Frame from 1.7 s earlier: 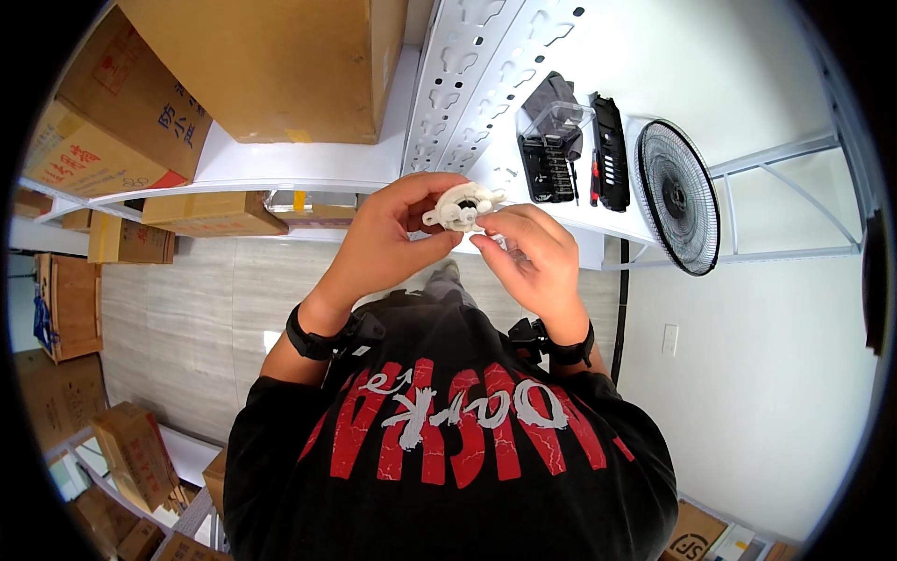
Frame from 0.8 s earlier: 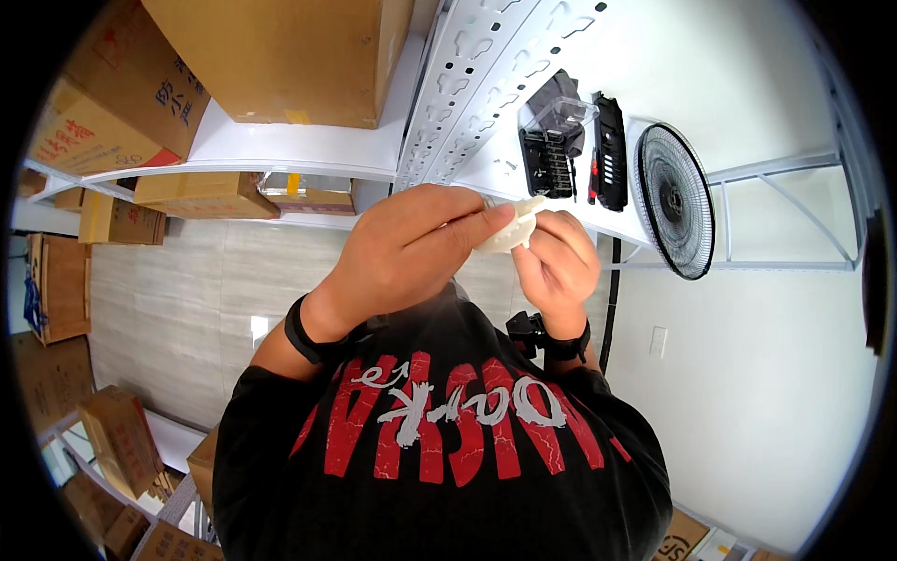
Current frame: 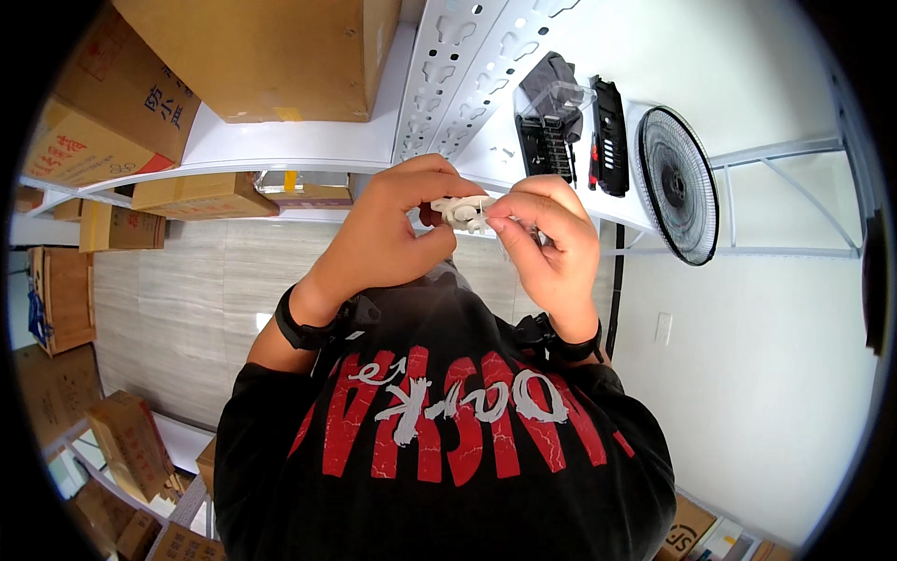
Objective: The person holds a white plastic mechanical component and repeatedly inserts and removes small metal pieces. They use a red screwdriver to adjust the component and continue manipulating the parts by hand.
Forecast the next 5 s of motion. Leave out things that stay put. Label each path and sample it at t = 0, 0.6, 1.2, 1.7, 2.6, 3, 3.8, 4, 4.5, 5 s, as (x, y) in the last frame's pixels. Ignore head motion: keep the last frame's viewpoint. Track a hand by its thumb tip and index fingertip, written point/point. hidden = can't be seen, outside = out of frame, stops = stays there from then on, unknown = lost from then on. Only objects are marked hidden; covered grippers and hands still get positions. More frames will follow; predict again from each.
white round plastic timer mechanism: (464, 212) (459, 209) (457, 213) (450, 211) (455, 227) (456, 225) (442, 223) (440, 238) stops
small thin metal piece: hidden hidden (467, 214) (464, 207) (459, 195) (463, 198) (473, 187) (459, 210) (459, 214) (458, 218)
left hand: (440, 227)/(481, 198) (433, 222)/(472, 196) (447, 225)/(469, 202) (450, 218)/(458, 208) (454, 197)/(462, 207) (455, 203)/(464, 206) (442, 197)/(444, 207) (443, 207)/(453, 214) (437, 222)/(459, 216) (449, 224)/(456, 223)
right hand: (498, 220)/(495, 211) (492, 215)/(489, 208) (484, 212)/(487, 209) (473, 220)/(477, 215) (475, 209)/(477, 198) (470, 209)/(473, 206) (485, 203)/(486, 199) (477, 215)/(475, 206) (474, 235)/(467, 223) (472, 228)/(469, 215)

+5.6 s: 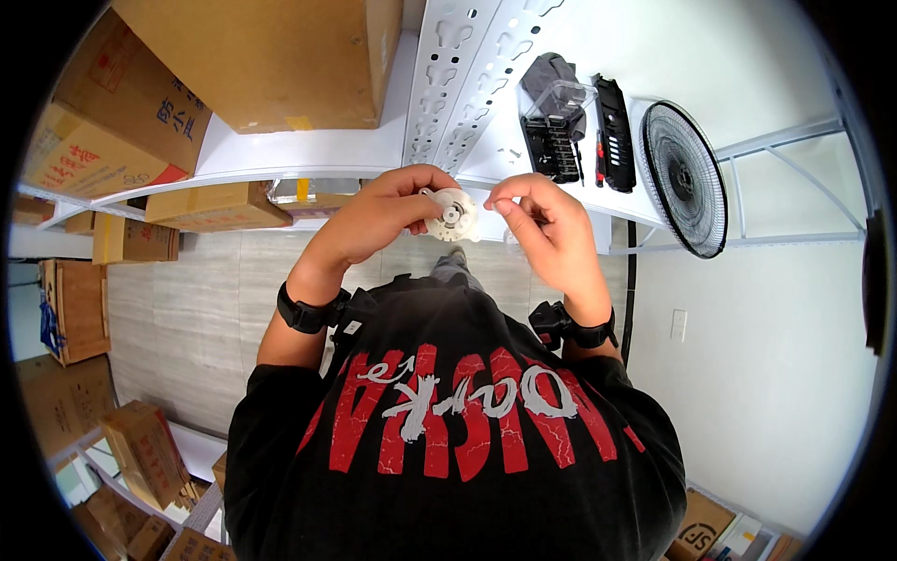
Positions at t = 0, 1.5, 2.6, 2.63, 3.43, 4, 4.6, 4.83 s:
white round plastic timer mechanism: (450, 215) (478, 194) (475, 193) (475, 193) (468, 181) (467, 185) stops
clear round plastic cover: hidden (520, 225) (518, 219) (518, 219) (502, 223) (513, 214) (518, 218) (499, 209)
small thin metal piece: (485, 206) (483, 204) (485, 202) (483, 201) (464, 199) (467, 197) (500, 187) hidden
left hand: (440, 205)/(459, 197) (467, 204)/(469, 183) (465, 206)/(463, 182) (465, 206)/(463, 181) (455, 196)/(458, 172) (459, 207)/(459, 175) stops
right hand: (500, 211)/(500, 205) (497, 209)/(499, 200) (498, 205)/(500, 196) (497, 206)/(499, 195) (475, 212)/(478, 201) (479, 201)/(487, 192) (526, 213)/(513, 184) (507, 214)/(506, 177)

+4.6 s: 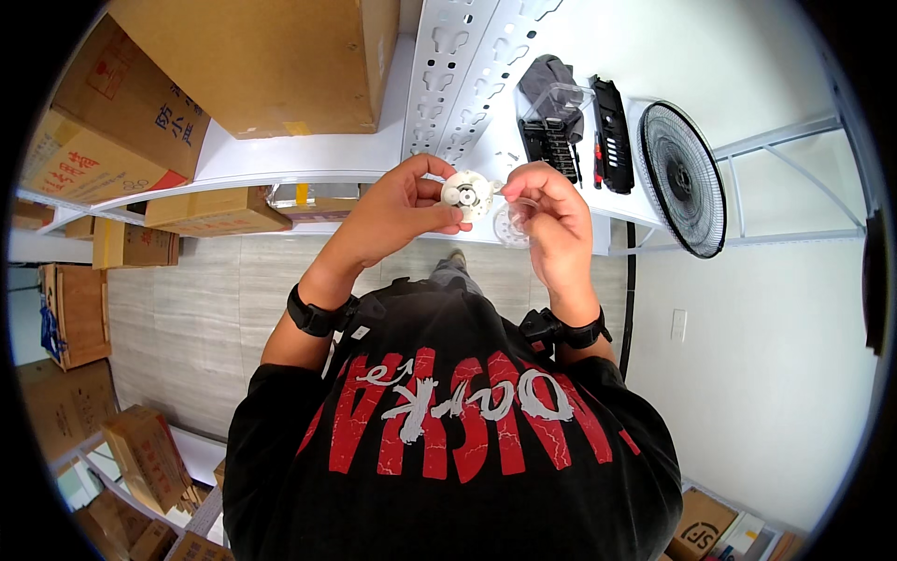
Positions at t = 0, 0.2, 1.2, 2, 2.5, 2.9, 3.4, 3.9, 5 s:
white round plastic timer mechanism: (467, 195) (462, 194) (473, 197) (469, 199) (465, 198) (474, 194) (471, 196) (467, 198) (480, 217)
clear round plastic cover: (516, 223) (497, 214) (483, 196) (470, 198) (468, 197) (476, 193) (474, 195) (471, 196) (485, 215)
left hand: (463, 213)/(459, 184) (457, 214)/(455, 180) (458, 224)/(466, 180) (458, 214)/(459, 185) (458, 222)/(457, 183) (460, 210)/(461, 186) (461, 212)/(460, 190) (451, 191)/(451, 188) (458, 200)/(466, 203)
right hand: (524, 218)/(510, 190) (504, 219)/(504, 183) (478, 226)/(484, 171) (463, 228)/(477, 165) (465, 230)/(482, 169) (460, 220)/(498, 172) (455, 229)/(491, 172) (457, 226)/(483, 166) (488, 250)/(487, 185)

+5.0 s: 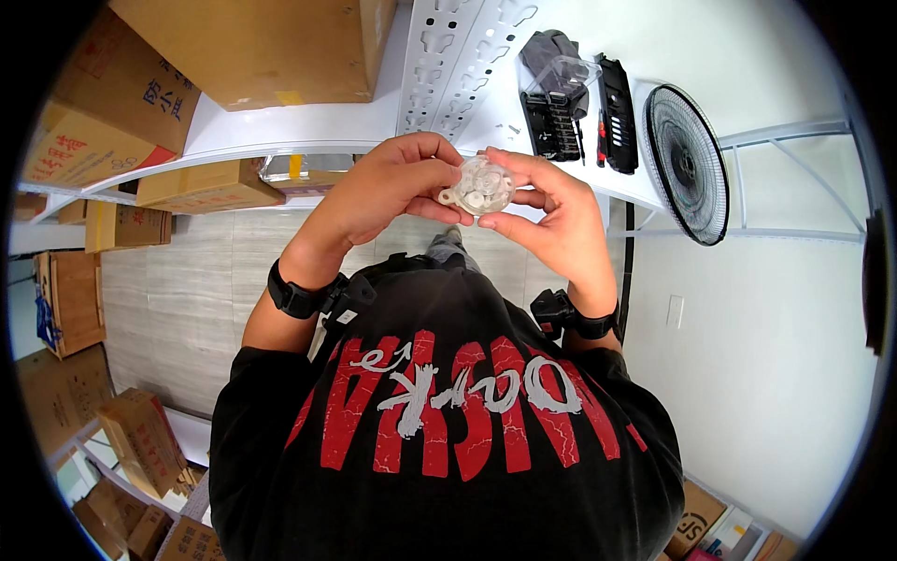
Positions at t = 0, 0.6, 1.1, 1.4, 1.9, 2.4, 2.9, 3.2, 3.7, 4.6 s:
white round plastic timer mechanism: (479, 187) (488, 187) (490, 178) (487, 175) (485, 168) (483, 170) (480, 176) (487, 179) (500, 191) (540, 195)
clear round plastic cover: (485, 185) (492, 187) (491, 177) (489, 174) (487, 167) (484, 169) (481, 175) (490, 178) (503, 191) (541, 194)
left hand: (456, 167)/(464, 171) (467, 174)/(472, 170) (462, 171)/(473, 163) (472, 177)/(471, 166) (473, 167)/(489, 139) (470, 168)/(476, 157) (475, 159)/(467, 166) (485, 164)/(472, 167) (498, 164)/(486, 181) (545, 196)/(530, 191)
right hand: (487, 222)/(488, 152) (494, 226)/(501, 156) (486, 215)/(507, 146) (486, 216)/(505, 145) (483, 206)/(503, 134) (480, 205)/(501, 139) (479, 211)/(495, 145) (486, 213)/(507, 152) (498, 222)/(520, 163) (550, 223)/(544, 174)

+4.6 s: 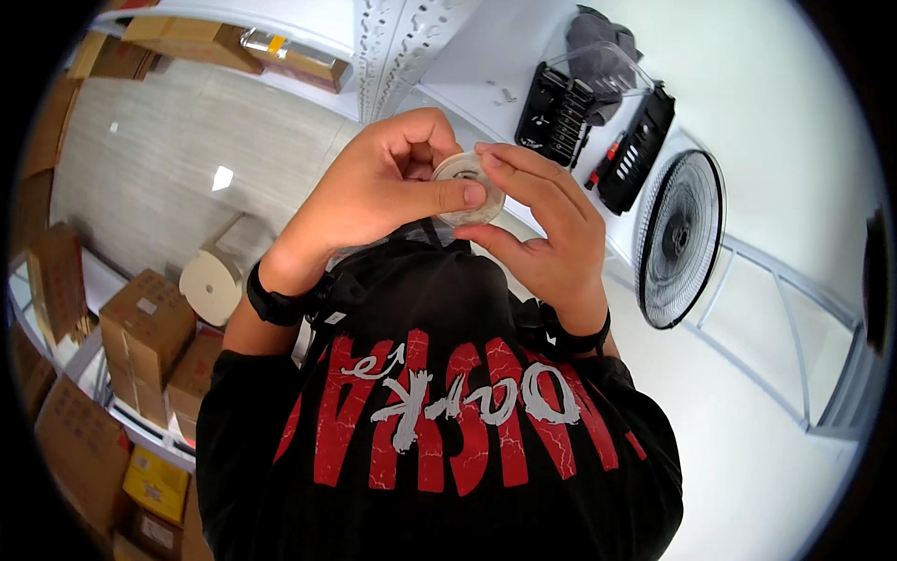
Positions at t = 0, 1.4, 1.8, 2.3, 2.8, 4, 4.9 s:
white round plastic timer mechanism: (467, 189) (463, 218) (467, 213) (469, 211) (475, 207) (488, 187) (487, 188)
clear round plastic cover: (469, 188) (462, 216) (468, 209) (482, 207) (563, 193) hidden (589, 206)
small thin metal piece: hidden hidden hidden hidden hidden (507, 195) (539, 174)
left hand: (473, 193)/(456, 176) (466, 209)/(447, 205) (475, 198)/(450, 201) (469, 188)/(464, 187) (476, 244)/(480, 175) (489, 228)/(495, 162) (466, 196)/(485, 157)
right hand: (466, 232)/(487, 164) (480, 212)/(476, 200) (484, 202)/(474, 188) (477, 242)/(485, 172) (558, 227)/(561, 139) (518, 204)/(524, 196) (555, 185)/(562, 178)

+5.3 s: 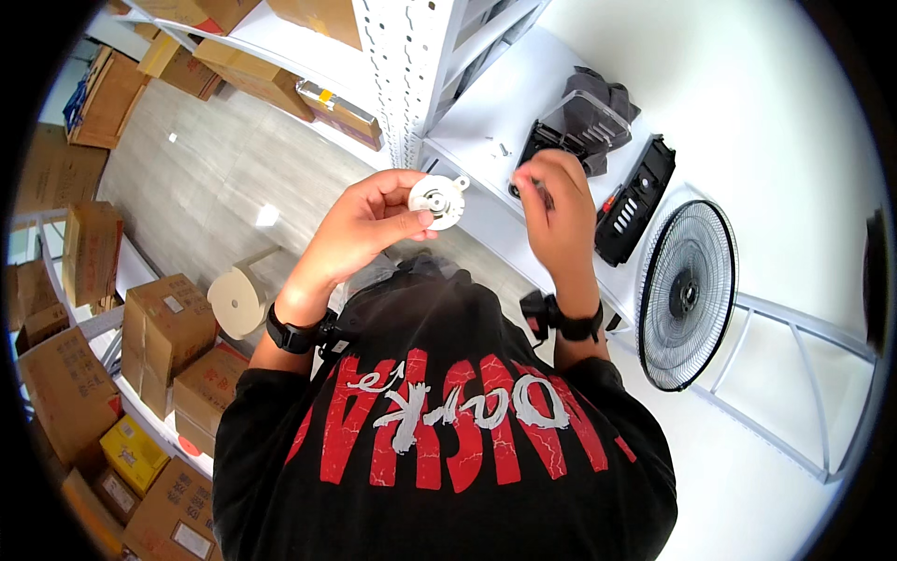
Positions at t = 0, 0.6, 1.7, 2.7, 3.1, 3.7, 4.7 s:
white round plastic timer mechanism: (436, 202) (402, 199) (415, 189) (459, 189) (414, 177) (324, 184) (312, 205)
clear round plastic cover: hidden hidden hidden (501, 185) (425, 167) (327, 182) (313, 203)
left hand: (427, 215)/(439, 184) (394, 203)/(402, 182) (406, 192)/(415, 173) (450, 191)/(463, 174) (395, 193)/(425, 162) (299, 186)/(340, 161) (290, 222)/(329, 189)
right hand: (519, 182)/(523, 177) (552, 171)/(556, 173) (553, 132)/(557, 136) (490, 213)/(491, 161) (428, 203)/(435, 134) (319, 222)/(333, 141) (317, 242)/(312, 168)

